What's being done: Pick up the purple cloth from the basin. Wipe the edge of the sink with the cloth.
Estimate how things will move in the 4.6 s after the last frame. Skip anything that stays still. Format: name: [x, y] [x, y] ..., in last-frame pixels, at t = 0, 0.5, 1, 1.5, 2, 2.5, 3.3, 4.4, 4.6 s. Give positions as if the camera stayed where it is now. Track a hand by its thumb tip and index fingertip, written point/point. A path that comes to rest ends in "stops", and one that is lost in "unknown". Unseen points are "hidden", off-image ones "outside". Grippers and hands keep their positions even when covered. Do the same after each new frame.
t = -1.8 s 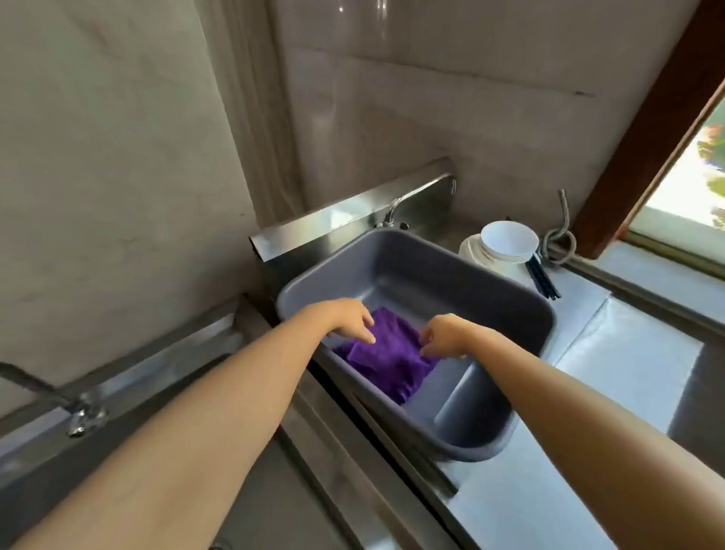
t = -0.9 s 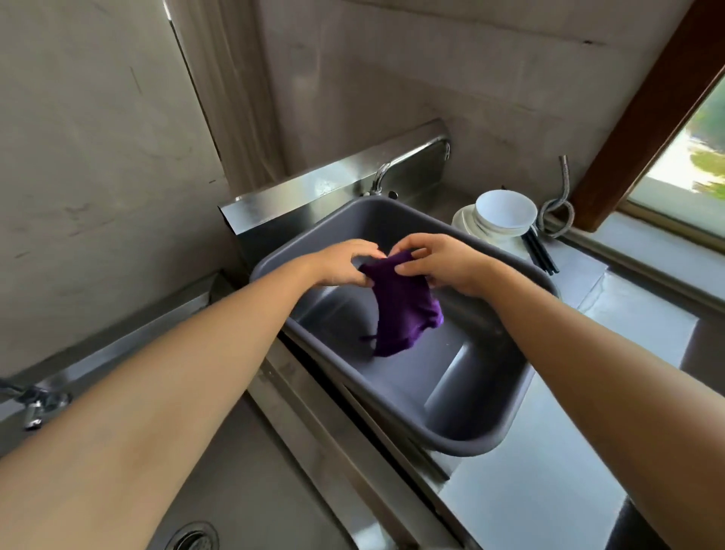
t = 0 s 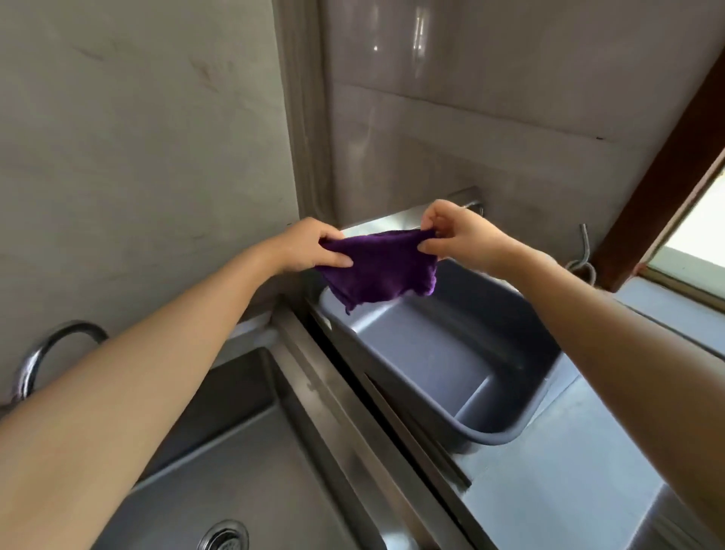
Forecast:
purple cloth: [381, 266] [190, 352] outside outside outside outside [35, 468] outside outside
left hand: [352, 264]/[355, 256] [125, 371]/[134, 354] outside outside outside outside outside outside outside
right hand: [424, 248]/[426, 234] [221, 307]/[218, 315] [26, 512]/[4, 529] outside outside outside [26, 454]/[33, 431] outside outside

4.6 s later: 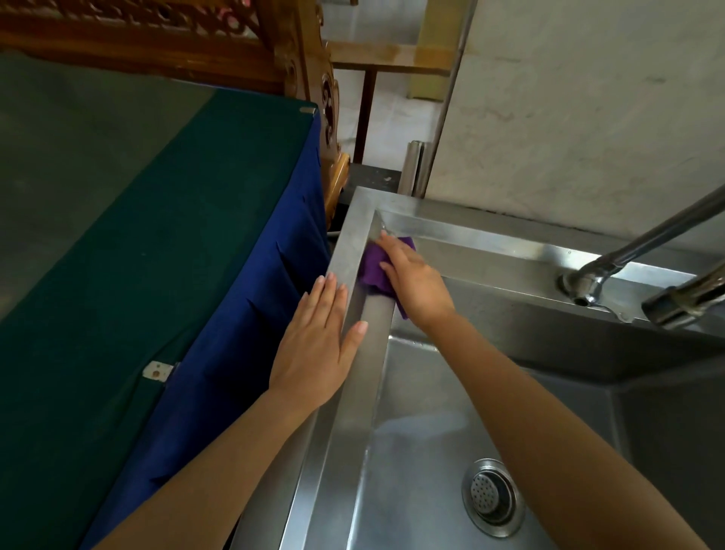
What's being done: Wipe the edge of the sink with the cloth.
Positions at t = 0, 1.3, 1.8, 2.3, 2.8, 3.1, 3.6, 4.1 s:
purple cloth: [384, 269] [424, 229] [357, 312] [354, 347] [325, 450] outside outside outside
left hand: [360, 322]/[341, 276] [357, 341]/[339, 287] [328, 400]/[316, 339] [305, 428]/[302, 370] outside/[272, 496] outside outside outside
right hand: [383, 259]/[379, 232] [406, 209]/[412, 193] [350, 295]/[344, 263] [339, 330]/[334, 296] [308, 439]/[299, 393] outside/[263, 512] outside outside

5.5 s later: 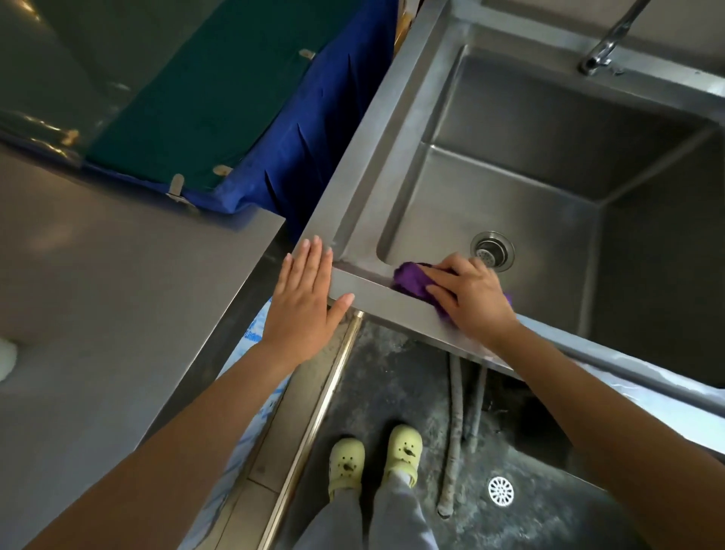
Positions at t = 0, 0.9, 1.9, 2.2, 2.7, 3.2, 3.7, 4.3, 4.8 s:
purple cloth: [436, 288] [631, 388] [690, 415] [711, 409] outside outside [724, 420] [673, 386] outside
left hand: [351, 290]/[324, 244] [492, 306]/[483, 274] [592, 344]/[580, 314] [589, 347]/[576, 317] [595, 348]/[570, 318] [598, 351]/[571, 319] [591, 348]/[571, 318] [704, 363]/[707, 324] outside
right hand: [428, 283]/[421, 269] [631, 366]/[629, 354] [674, 392]/[677, 385] [712, 382]/[713, 380] outside [718, 396]/[710, 387] [709, 397]/[705, 399] [708, 369]/[693, 348] outside

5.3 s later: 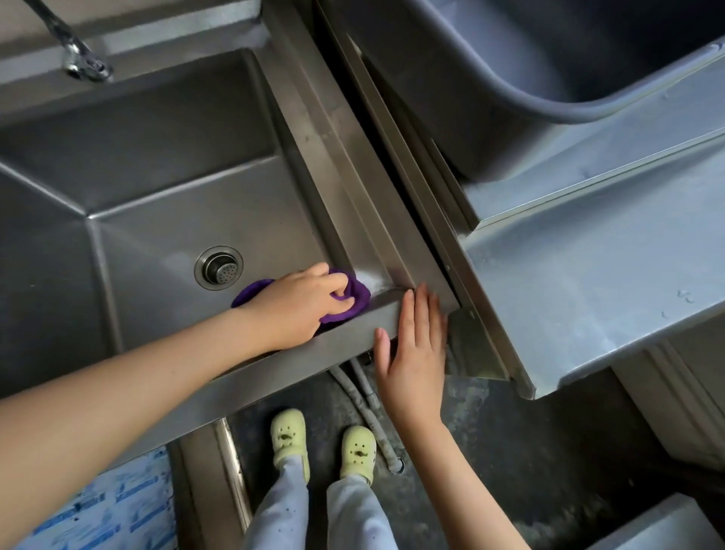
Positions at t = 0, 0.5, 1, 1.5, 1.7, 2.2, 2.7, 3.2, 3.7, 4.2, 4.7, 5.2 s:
purple cloth: [323, 299] [346, 275] [343, 243] [336, 207] [332, 190] [308, 116] [292, 84] [304, 108] [310, 105] [291, 95] [285, 116] [257, 75]
left hand: [318, 303]/[354, 297] [356, 282]/[370, 272] [347, 246]/[359, 210] [348, 239]/[354, 219] [345, 204]/[352, 182] [319, 132]/[324, 99] [300, 87]/[308, 62] [313, 124]/[331, 102] [321, 115]/[342, 95] [303, 115]/[316, 79] [289, 94]/[297, 71] [186, 61]/[159, 23]
right hand: [385, 324]/[412, 290] [383, 323]/[411, 287] [339, 283]/[367, 221] [335, 247]/[374, 204] [336, 239]/[377, 204] [311, 158]/[344, 117] [310, 153]/[344, 116] [320, 150]/[342, 118] [324, 155]/[341, 122] [327, 153]/[341, 115] [281, 114]/[293, 61] [264, 78]/[266, 54]

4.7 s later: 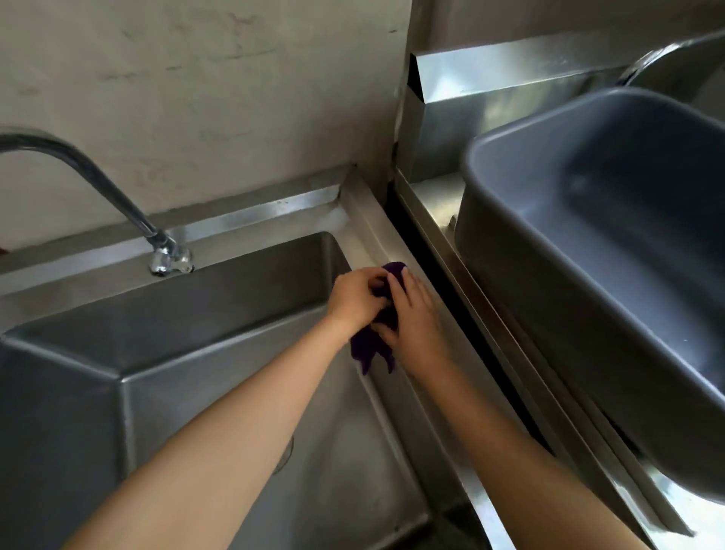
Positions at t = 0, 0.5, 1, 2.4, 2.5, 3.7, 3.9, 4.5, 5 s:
purple cloth: [379, 318] [346, 270] [248, 238] [326, 206] [329, 210] [324, 196] [339, 203] [345, 230] [233, 251]
left hand: [384, 296]/[390, 270] [270, 251]/[248, 217] [258, 276]/[216, 228] [295, 251]/[269, 215] [294, 251]/[269, 215] [263, 233]/[228, 204] [264, 233]/[227, 205] [266, 263]/[238, 238] [158, 303]/[117, 271]
right hand: [377, 317]/[392, 267] [354, 273]/[357, 252] [244, 251]/[245, 219] [313, 212]/[317, 182] [319, 218]/[324, 192] [322, 209]/[318, 177] [335, 217]/[338, 183] [340, 244]/[342, 213] [227, 260]/[218, 222]

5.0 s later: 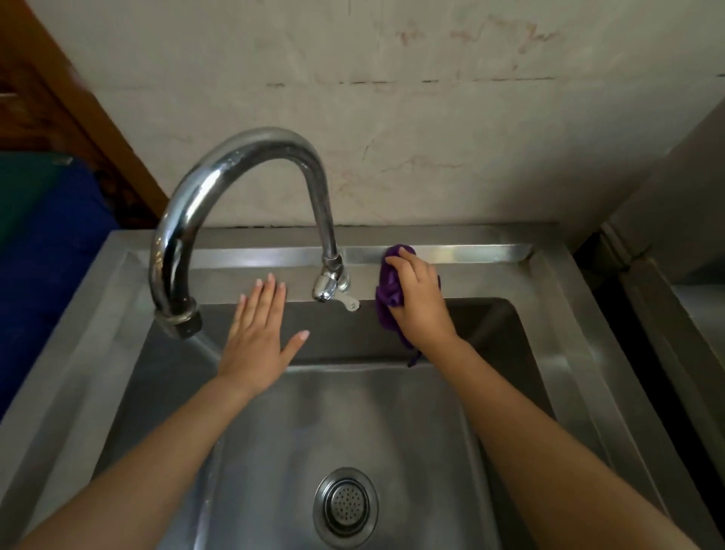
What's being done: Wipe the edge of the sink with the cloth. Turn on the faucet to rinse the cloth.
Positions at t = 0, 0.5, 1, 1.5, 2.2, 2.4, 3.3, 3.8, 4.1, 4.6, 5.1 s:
purple cloth: [395, 293] [373, 329] [283, 393] [270, 375] [256, 375] [255, 373] [265, 383] [272, 389] [269, 390] [259, 388] [283, 390]
small metal faucet handle: [344, 299] [344, 299] [344, 299] [332, 294] [330, 295] [330, 295] [330, 302] stops
left hand: [307, 331]/[276, 279] [304, 334]/[276, 286] [285, 369]/[296, 372] [261, 348]/[282, 351] [233, 348]/[267, 347] [229, 345]/[264, 344] [262, 368]/[278, 343] [252, 334]/[276, 347] [257, 337]/[280, 364] [245, 334]/[270, 357] [256, 356]/[260, 356]
right hand: [385, 300]/[389, 255] [369, 340]/[370, 300] [317, 341]/[333, 326] [308, 276]/[328, 299] [312, 282]/[320, 294] [313, 283]/[320, 290] [278, 361]/[299, 360] [288, 360]/[289, 349] [267, 328]/[277, 346] [232, 352]/[254, 354] [275, 330]/[283, 351]

